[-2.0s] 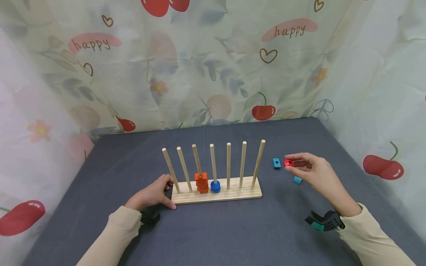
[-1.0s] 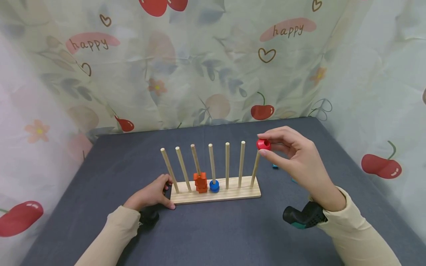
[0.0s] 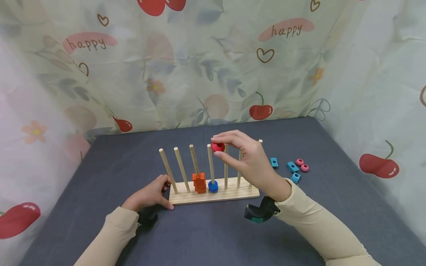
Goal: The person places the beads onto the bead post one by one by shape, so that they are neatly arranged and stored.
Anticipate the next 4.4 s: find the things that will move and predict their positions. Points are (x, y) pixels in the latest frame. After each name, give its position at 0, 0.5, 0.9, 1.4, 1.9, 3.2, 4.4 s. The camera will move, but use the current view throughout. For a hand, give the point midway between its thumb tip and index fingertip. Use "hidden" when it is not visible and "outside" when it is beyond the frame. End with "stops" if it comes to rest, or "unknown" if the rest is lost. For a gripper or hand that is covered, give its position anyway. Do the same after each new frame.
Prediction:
red round bead: (218, 147) (210, 144) (209, 145) (209, 147) (210, 158) (213, 181) (213, 181)
right hand: (214, 149) (207, 146) (204, 146) (207, 147) (209, 156) (213, 179) (212, 177)

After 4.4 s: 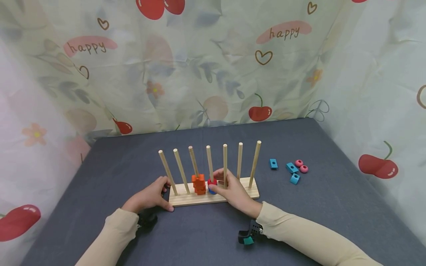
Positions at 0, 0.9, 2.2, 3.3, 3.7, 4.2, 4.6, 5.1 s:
light blue semicircle bead: (274, 163) (274, 163) (274, 163) (274, 163) (273, 164) (272, 159) (270, 154) (272, 139)
right hand: (212, 179) (225, 183) (272, 136) (265, 160) (266, 162) (265, 157) (264, 154) (265, 139)

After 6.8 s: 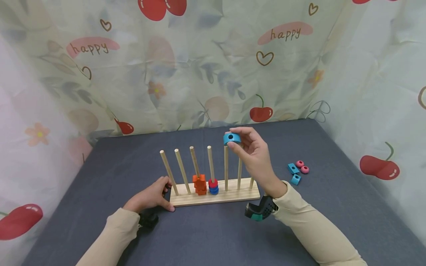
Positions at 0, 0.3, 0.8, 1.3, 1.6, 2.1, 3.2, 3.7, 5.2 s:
light blue semicircle bead: (232, 138) (228, 140) (226, 144) (226, 156) (227, 166) (227, 178) (226, 187) stops
right hand: (230, 138) (226, 140) (225, 144) (226, 154) (226, 163) (225, 176) (227, 184) (227, 185) (262, 179)

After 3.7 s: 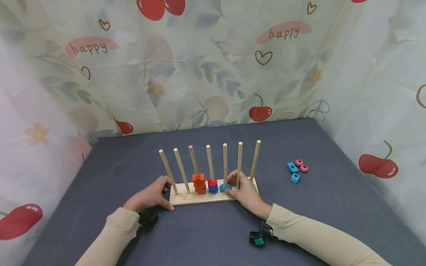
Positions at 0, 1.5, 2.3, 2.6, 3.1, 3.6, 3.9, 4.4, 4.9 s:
light blue semicircle bead: (292, 167) (292, 167) (292, 167) (292, 167) (291, 166) (291, 165) (290, 164) (290, 162) (281, 146)
right hand: (226, 184) (262, 178) (289, 157) (289, 158) (285, 163) (284, 165) (284, 164) (283, 158) (275, 142)

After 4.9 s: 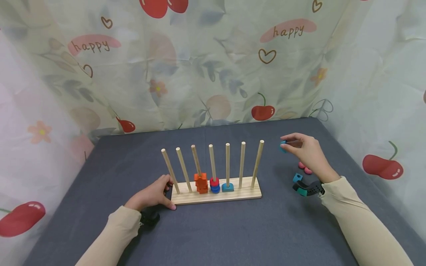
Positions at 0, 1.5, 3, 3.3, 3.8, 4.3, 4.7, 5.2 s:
light blue semicircle bead: (284, 146) (242, 131) (228, 149) (228, 156) (228, 170) (228, 181) stops
right hand: (278, 142) (243, 132) (229, 147) (229, 153) (228, 167) (228, 178) stops

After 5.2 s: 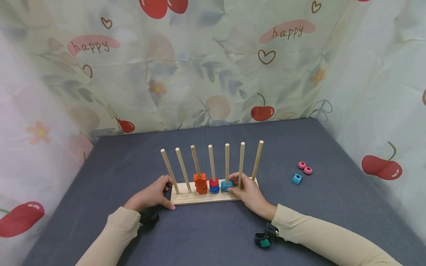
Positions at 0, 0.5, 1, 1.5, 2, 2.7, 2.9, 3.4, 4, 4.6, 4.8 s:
right hand: (227, 182) (227, 182) (228, 182) (240, 187) (263, 183) (299, 158) (302, 161) (297, 169) (293, 174) stops

